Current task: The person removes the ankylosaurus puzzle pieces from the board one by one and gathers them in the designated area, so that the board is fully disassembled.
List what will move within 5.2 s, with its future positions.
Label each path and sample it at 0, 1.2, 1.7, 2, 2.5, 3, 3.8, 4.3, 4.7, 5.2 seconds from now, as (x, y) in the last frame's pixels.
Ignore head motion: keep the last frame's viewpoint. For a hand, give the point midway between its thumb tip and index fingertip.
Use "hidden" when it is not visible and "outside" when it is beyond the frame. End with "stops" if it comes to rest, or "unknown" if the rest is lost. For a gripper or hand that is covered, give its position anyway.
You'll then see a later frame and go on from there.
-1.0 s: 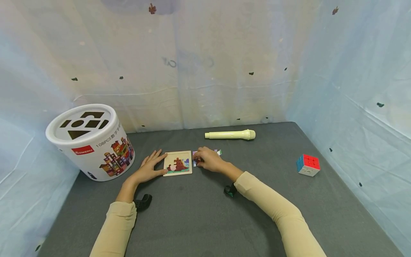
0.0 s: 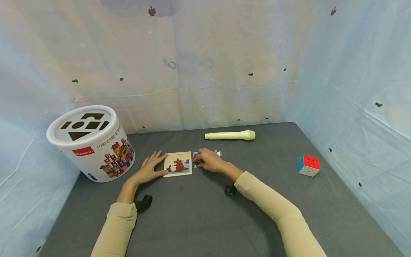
right hand: (192, 165) (171, 165) stops

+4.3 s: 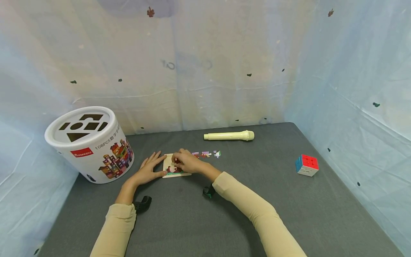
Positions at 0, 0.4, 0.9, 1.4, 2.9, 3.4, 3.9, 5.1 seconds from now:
reddish-brown puzzle piece: (177, 162) (177, 162) (176, 162) (179, 162) (192, 154) (204, 154) (208, 158) (208, 160)
right hand: (170, 165) (171, 166) (171, 166) (172, 164) (185, 155) (199, 155) (203, 159) (202, 163)

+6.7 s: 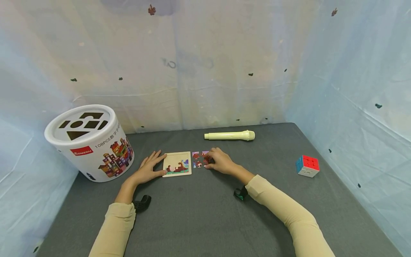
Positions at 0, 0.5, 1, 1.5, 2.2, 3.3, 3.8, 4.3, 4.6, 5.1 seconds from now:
right hand: (202, 163) (202, 164) (202, 164) (202, 164) (196, 159) (180, 165) stops

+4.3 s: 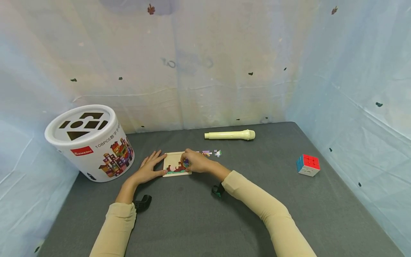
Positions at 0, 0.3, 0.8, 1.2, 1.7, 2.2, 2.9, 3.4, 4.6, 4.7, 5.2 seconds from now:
purple and blue puzzle piece: (186, 163) (186, 163) (186, 162) (185, 162) (202, 157) (219, 158) stops
right hand: (180, 169) (180, 168) (180, 168) (179, 165) (198, 157) (215, 160) stops

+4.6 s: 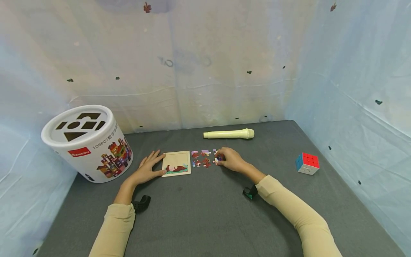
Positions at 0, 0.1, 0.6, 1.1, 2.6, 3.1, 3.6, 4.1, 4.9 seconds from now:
right hand: (212, 161) (212, 161) (213, 162) (213, 162) (167, 166) stops

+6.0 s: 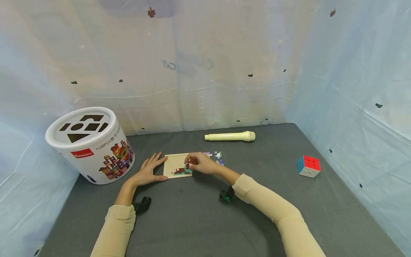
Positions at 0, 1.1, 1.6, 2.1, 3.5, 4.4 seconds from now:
green, pink and brown corner puzzle piece: (188, 168) (198, 175) (199, 175) (199, 176) stops
right hand: (183, 166) (193, 177) (194, 178) (194, 178) (177, 169) (173, 173)

